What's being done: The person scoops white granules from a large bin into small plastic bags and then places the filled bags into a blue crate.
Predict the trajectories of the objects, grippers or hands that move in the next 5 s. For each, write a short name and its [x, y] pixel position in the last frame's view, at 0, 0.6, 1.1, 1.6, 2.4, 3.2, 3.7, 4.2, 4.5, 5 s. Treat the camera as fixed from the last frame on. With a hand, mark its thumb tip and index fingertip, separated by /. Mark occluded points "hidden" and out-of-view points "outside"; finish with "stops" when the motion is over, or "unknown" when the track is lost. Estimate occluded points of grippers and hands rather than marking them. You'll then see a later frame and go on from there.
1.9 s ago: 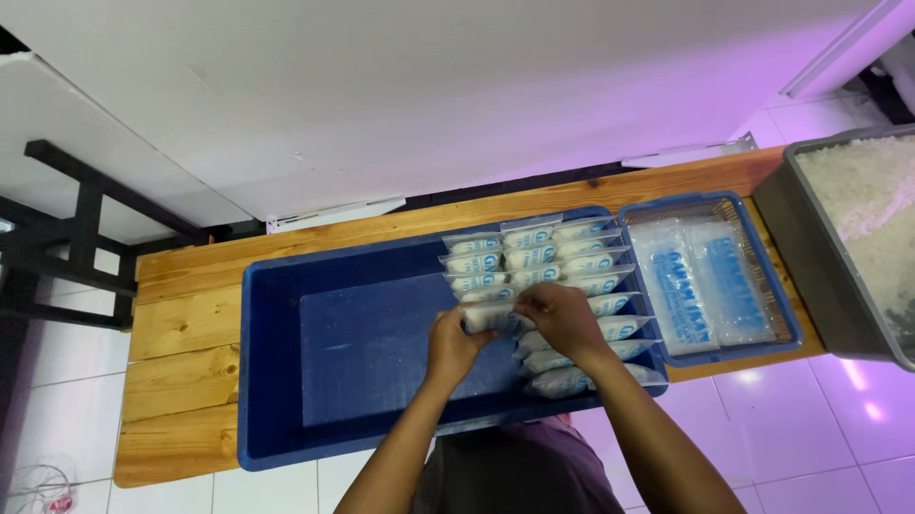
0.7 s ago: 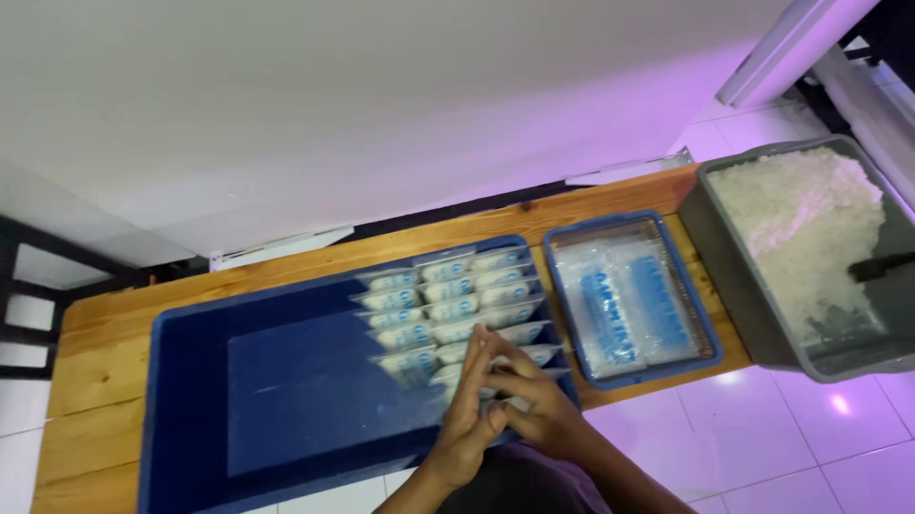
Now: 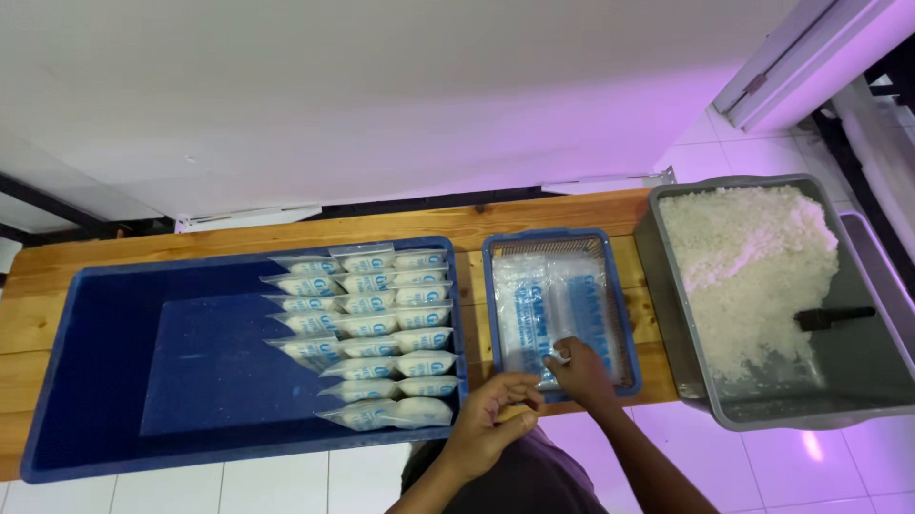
clear plastic bag with blue print: [529, 317] [528, 320] [577, 378] [766, 385] [686, 368] [848, 375] [839, 377] [799, 382] [806, 374] [843, 382]
left hand: [536, 415]/[539, 382] [542, 400]/[540, 381] [559, 352]/[521, 321] [796, 423]/[720, 325] [769, 416]/[757, 345] outside outside/[899, 398] [904, 420]/[905, 377] [880, 427]/[872, 358] [856, 424]/[852, 349]
right hand: [545, 359]/[553, 348] [547, 349]/[548, 337] [621, 416]/[610, 407] [769, 430]/[756, 416] [769, 380]/[750, 365] [866, 412]/[884, 413] [866, 405]/[875, 406] [853, 387]/[854, 381] [852, 407]/[832, 370] [859, 413]/[847, 380]

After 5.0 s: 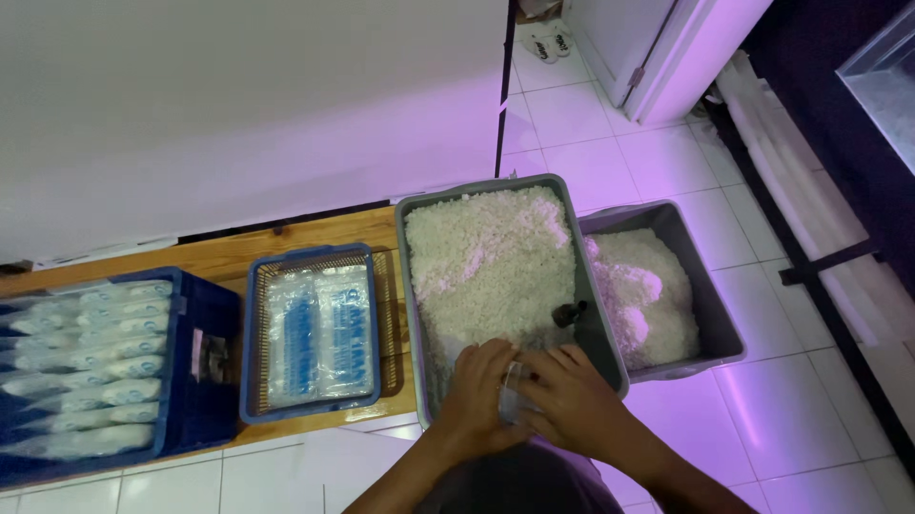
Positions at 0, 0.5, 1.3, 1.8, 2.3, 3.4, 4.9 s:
clear plastic bag with blue print: [493, 383] [433, 382] [426, 390] [415, 385] [470, 356] [464, 364] [476, 357]
dark metal scoop: [568, 313] [564, 312] [542, 370] [485, 345] [535, 310] [519, 304] [532, 313]
left hand: [531, 422]/[515, 350] [464, 394]/[427, 343] [463, 406]/[412, 348] [452, 398]/[407, 349] [501, 374]/[458, 324] [490, 376]/[451, 335] [505, 371]/[466, 329]
right hand: [525, 411]/[507, 380] [587, 316]/[577, 309] [572, 372]/[576, 377] [504, 352]/[512, 361] [574, 315]/[575, 316] [570, 311]/[573, 306] [573, 313]/[565, 299]

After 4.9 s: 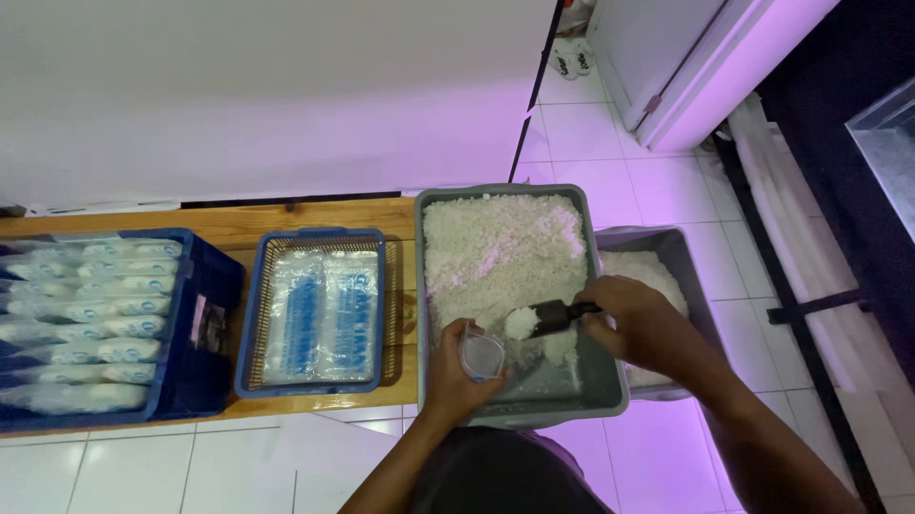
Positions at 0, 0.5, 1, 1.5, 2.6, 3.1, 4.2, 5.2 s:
clear plastic bag with blue print: [482, 356] [476, 360] [462, 356] [473, 365] stops
dark metal scoop: [543, 318] [493, 348] [539, 326] [508, 315] [485, 352] [551, 368] [534, 333] [557, 347]
left hand: [508, 372]/[474, 327] [502, 375]/[465, 328] [491, 369]/[442, 332] [499, 393]/[461, 333] [496, 382]/[461, 331] stops
right hand: [585, 322]/[578, 309] [516, 344]/[527, 349] [566, 346]/[570, 339] [521, 328]/[525, 326] [515, 359]/[512, 350] [567, 381]/[579, 385] [573, 338]/[573, 330] [570, 361]/[584, 367]

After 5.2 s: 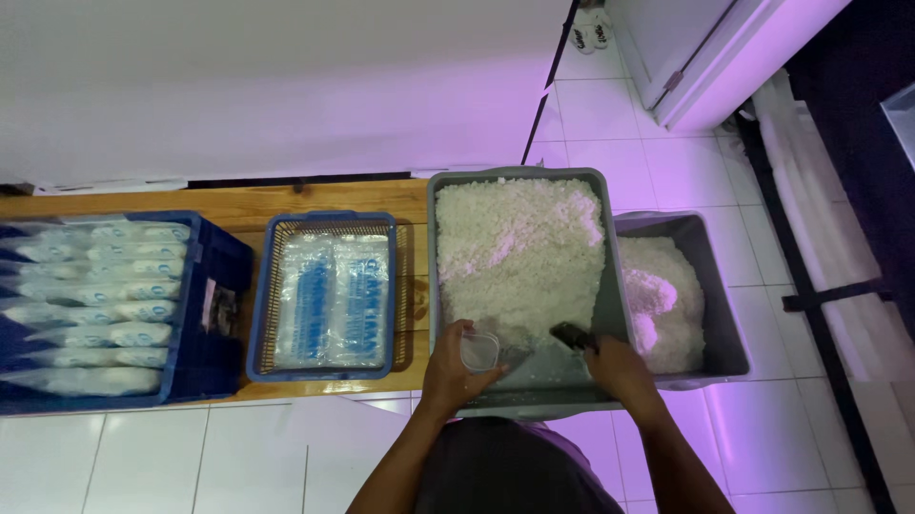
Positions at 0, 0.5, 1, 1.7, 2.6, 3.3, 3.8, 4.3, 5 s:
dark metal scoop: [570, 336] [553, 316] [560, 311] [505, 343] [531, 308] [526, 329] [505, 341] [562, 348] [556, 300]
right hand: [584, 350]/[597, 356] [564, 334]/[573, 333] [594, 319]/[592, 311] [542, 336]/[553, 349] [549, 317]/[554, 317] [562, 328]/[561, 319] [530, 348]/[544, 343] [574, 360]/[587, 368] [582, 320]/[584, 315]

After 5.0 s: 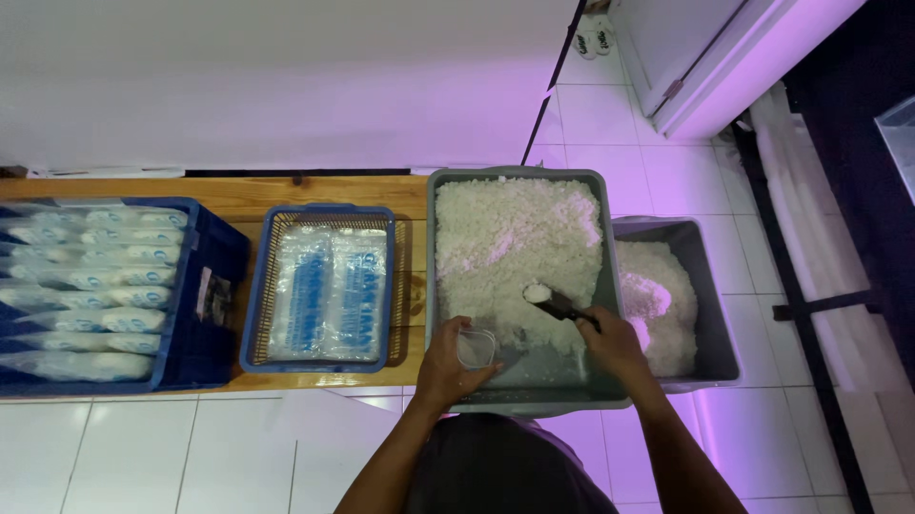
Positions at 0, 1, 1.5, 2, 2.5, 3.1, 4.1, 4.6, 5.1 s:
dark metal scoop: [552, 301] [518, 314] [521, 325] [557, 290] [511, 341] [514, 338] [562, 296] [529, 331] [504, 336]
right hand: [577, 321]/[579, 317] [554, 329]/[556, 317] [540, 324]/[545, 332] [580, 304]/[581, 303] [535, 345]/[549, 339] [549, 347]/[556, 334] [577, 315]/[584, 316] [565, 339]/[567, 325] [540, 344]/[540, 333]

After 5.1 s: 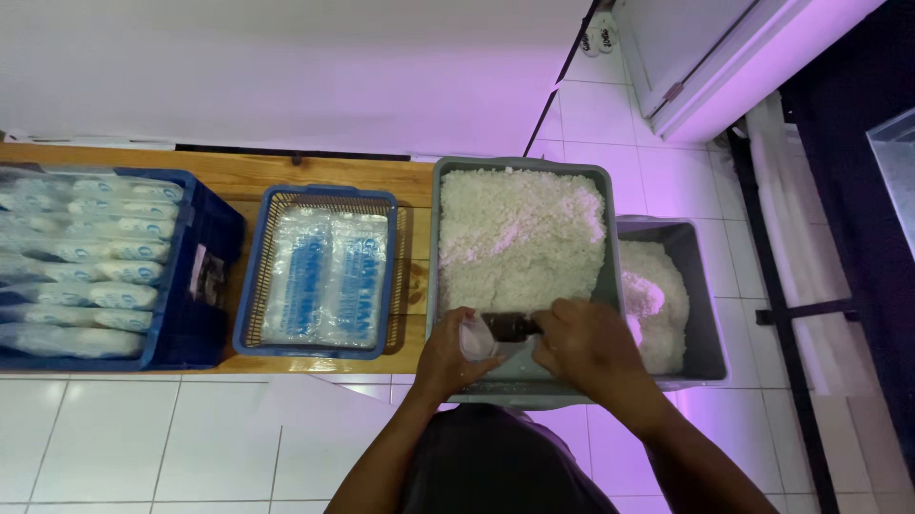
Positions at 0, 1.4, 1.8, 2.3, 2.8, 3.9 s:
dark metal scoop: [505, 327] [545, 313] [497, 337] [553, 329] [541, 286] [496, 336]
right hand: [541, 336]/[541, 326] [584, 324]/[581, 318] [518, 339]/[533, 343] [570, 339]/[581, 353] [555, 293]/[562, 305] [518, 339]/[537, 340]

